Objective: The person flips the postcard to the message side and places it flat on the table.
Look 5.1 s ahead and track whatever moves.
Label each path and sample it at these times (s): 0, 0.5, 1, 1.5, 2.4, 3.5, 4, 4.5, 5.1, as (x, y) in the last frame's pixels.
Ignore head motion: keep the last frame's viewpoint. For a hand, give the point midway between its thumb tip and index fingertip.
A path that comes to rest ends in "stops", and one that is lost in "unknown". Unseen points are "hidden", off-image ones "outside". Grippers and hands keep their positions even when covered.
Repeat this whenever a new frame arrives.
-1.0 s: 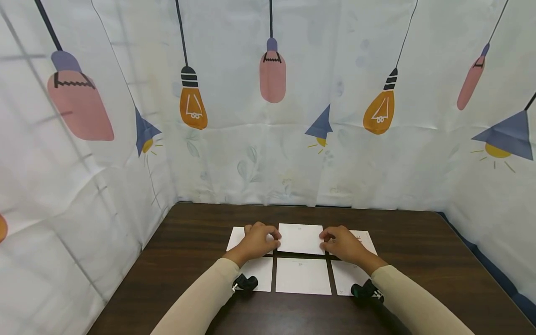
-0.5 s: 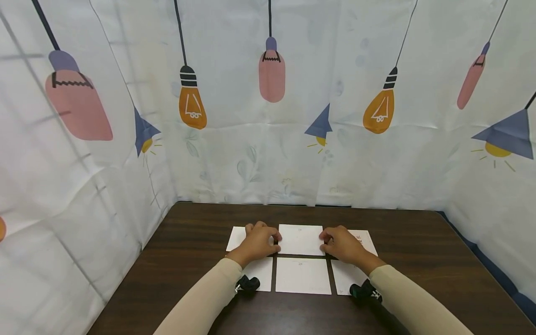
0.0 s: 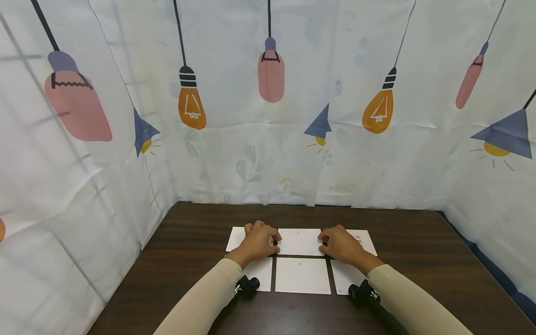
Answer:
left hand: (272, 248) (275, 244) (288, 246) (296, 246) (309, 244) (322, 240) stops
right hand: (312, 249) (316, 242) (328, 242) (338, 243) (353, 242) (362, 244) stops

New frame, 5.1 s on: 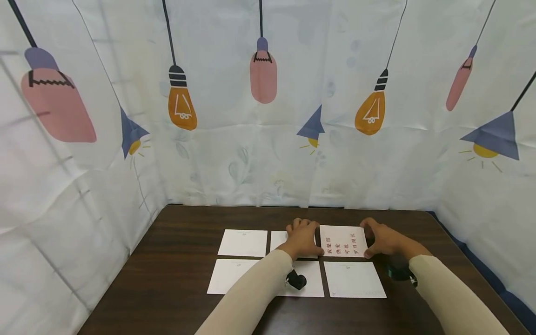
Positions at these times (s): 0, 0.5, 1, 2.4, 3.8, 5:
left hand: (315, 240) (315, 232) (316, 236) (315, 236) (318, 250) (317, 252)

